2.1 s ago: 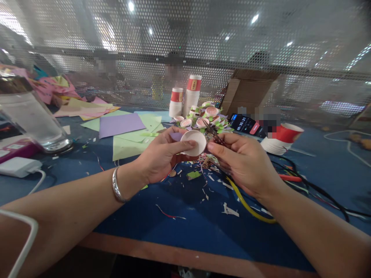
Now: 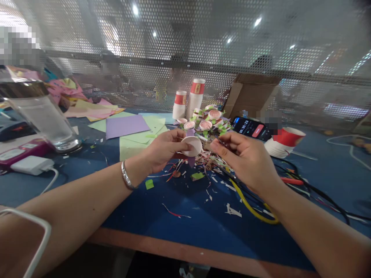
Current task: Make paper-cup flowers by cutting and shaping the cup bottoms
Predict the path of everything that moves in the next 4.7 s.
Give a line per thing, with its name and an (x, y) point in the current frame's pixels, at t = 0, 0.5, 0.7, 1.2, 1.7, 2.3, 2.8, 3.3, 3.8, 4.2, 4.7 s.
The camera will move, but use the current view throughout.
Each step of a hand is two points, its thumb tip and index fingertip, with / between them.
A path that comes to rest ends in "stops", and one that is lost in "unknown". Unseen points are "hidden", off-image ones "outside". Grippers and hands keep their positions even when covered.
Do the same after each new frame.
white cup bottom with purple petals: (191, 146) (183, 138) (184, 138) (185, 133) (199, 142) (200, 168) (197, 182) (194, 176) stops
dark-handled thread snips: (210, 141) (200, 193) (200, 195) (204, 197) stops
left hand: (194, 146)/(189, 141) (184, 130)/(182, 134) (187, 133)/(182, 134) (187, 131)/(184, 130) (199, 134)/(195, 136) (206, 164)/(198, 157) (194, 175)/(197, 171) (192, 179)/(198, 157) (195, 191)/(200, 158) (194, 194)/(199, 160) (192, 193)/(200, 160)
right hand: (209, 145)/(211, 146) (195, 200)/(201, 194) (193, 205)/(199, 195) (198, 189)/(201, 189) (202, 180)/(200, 178) (214, 178)/(206, 179) (209, 173)/(205, 177) (209, 166)/(206, 171) (214, 106)/(215, 107) (215, 109)/(215, 109) (214, 114)/(214, 114)

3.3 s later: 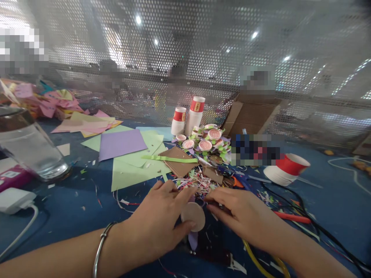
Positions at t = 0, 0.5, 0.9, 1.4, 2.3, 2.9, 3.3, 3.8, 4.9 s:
white cup-bottom flower with green and purple petals: hidden (210, 126) (210, 127) (210, 130) (182, 170) (191, 187) (197, 199) (203, 202) (183, 174)
left hand: (191, 223)/(197, 191) (194, 239)/(200, 193) (192, 240)/(199, 194) (190, 238)/(200, 194) (184, 174)/(179, 168) (179, 190)/(185, 189) (181, 200)/(193, 204) (190, 182)/(192, 175) (186, 181)/(179, 168)
right hand: (210, 204)/(206, 208) (215, 130)/(215, 129) (216, 130)/(216, 129) (215, 137)/(215, 137) (200, 190)/(191, 185) (208, 202)/(203, 205) (214, 195)/(209, 200) (218, 187)/(217, 201) (200, 214)/(197, 211)

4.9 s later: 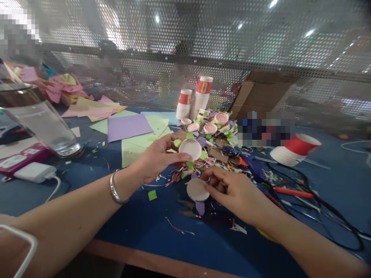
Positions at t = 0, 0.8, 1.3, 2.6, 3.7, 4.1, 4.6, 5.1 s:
white cup bottom with purple petals: (198, 190) (211, 180) (209, 178) stops
dark-handled thread snips: (208, 215) (208, 215) (208, 215) (204, 214) (218, 216) stops
white cup-bottom flower with green and purple petals: (190, 150) (201, 168) (202, 169) hidden (181, 213) stops
left hand: (193, 155)/(186, 145) (198, 162)/(208, 179) (210, 177)/(215, 197) unknown
right hand: (206, 186)/(202, 184) (219, 171)/(216, 157) (214, 183)/(217, 168) (208, 218)/(213, 219) (246, 197)/(254, 205) (287, 207)/(279, 200) (276, 177)/(274, 178) (249, 166)/(255, 165)

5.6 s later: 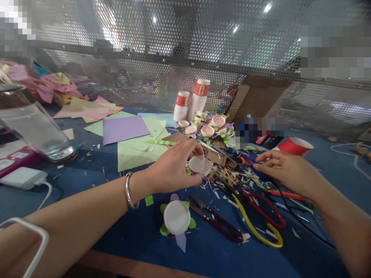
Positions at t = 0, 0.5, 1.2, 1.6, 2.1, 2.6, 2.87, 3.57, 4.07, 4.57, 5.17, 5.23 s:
white cup bottom with purple petals: (199, 164) (206, 177) (205, 183) stops
orange marker pen: (286, 195) (286, 195) (284, 195) (301, 190) (231, 198) (200, 206) (196, 204) (219, 187) (219, 188) (225, 183) stops
left hand: (198, 176)/(202, 159) (200, 185)/(216, 170) (200, 165)/(208, 163) (192, 139)/(195, 138) (175, 206)/(187, 184) (161, 232)/(186, 203) (163, 232)/(187, 207) (167, 183)/(170, 184) (168, 178)/(171, 177) (161, 160)/(163, 167) (162, 154)/(171, 158) (162, 153)/(172, 157)
right hand: (251, 165)/(258, 163) (255, 163)/(264, 162) (277, 191)/(278, 193) (297, 198)/(298, 196) (241, 204)/(234, 198) (192, 212)/(196, 214) (187, 209)/(192, 210) (210, 186)/(213, 182) (212, 188)/(211, 184) (217, 181)/(217, 179) (214, 184)/(213, 182) (215, 183)/(214, 181)

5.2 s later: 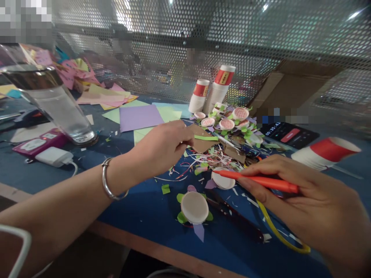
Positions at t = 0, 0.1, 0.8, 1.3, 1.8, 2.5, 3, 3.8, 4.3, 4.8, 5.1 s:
orange marker pen: (258, 180) (258, 180) (253, 178) (251, 179) (233, 178) (232, 174) (250, 170) (248, 184) (227, 196) (229, 197) (232, 202)
left hand: (183, 143)/(190, 149) (182, 143)/(191, 148) (189, 142)/(185, 139) (202, 155)/(200, 154) (214, 179)/(214, 180) (200, 172)/(201, 172) (196, 198)/(200, 211) (195, 202)/(201, 173) (196, 201)/(201, 179) (193, 200)/(199, 185) (195, 201)/(200, 186)
right hand: (242, 179)/(242, 177) (243, 179)/(243, 176) (241, 177)/(240, 175) (236, 178)/(238, 178) (220, 174)/(214, 163) (221, 167)/(220, 168) (236, 162)/(238, 165) (234, 175)/(236, 183) (216, 193)/(215, 200) (218, 193)/(220, 202) (219, 196)/(222, 207)

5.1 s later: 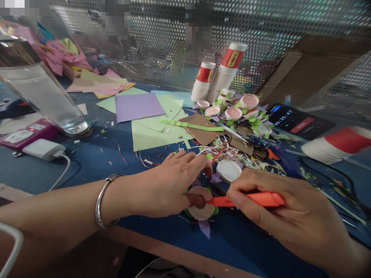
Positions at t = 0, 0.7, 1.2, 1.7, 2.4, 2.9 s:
orange marker pen: (246, 200) (249, 202) (238, 196) (240, 192) (248, 236) (248, 246)
left hand: (200, 197)/(205, 181) (202, 198)/(206, 182) (198, 194)/(206, 182) (196, 190)/(217, 173) (199, 198)/(225, 173) (202, 190)/(218, 185)
right hand: (230, 193)/(233, 205) (232, 191)/(235, 206) (225, 190)/(225, 200) (226, 182)/(230, 196) (234, 222)/(224, 229) (240, 233)/(232, 239)

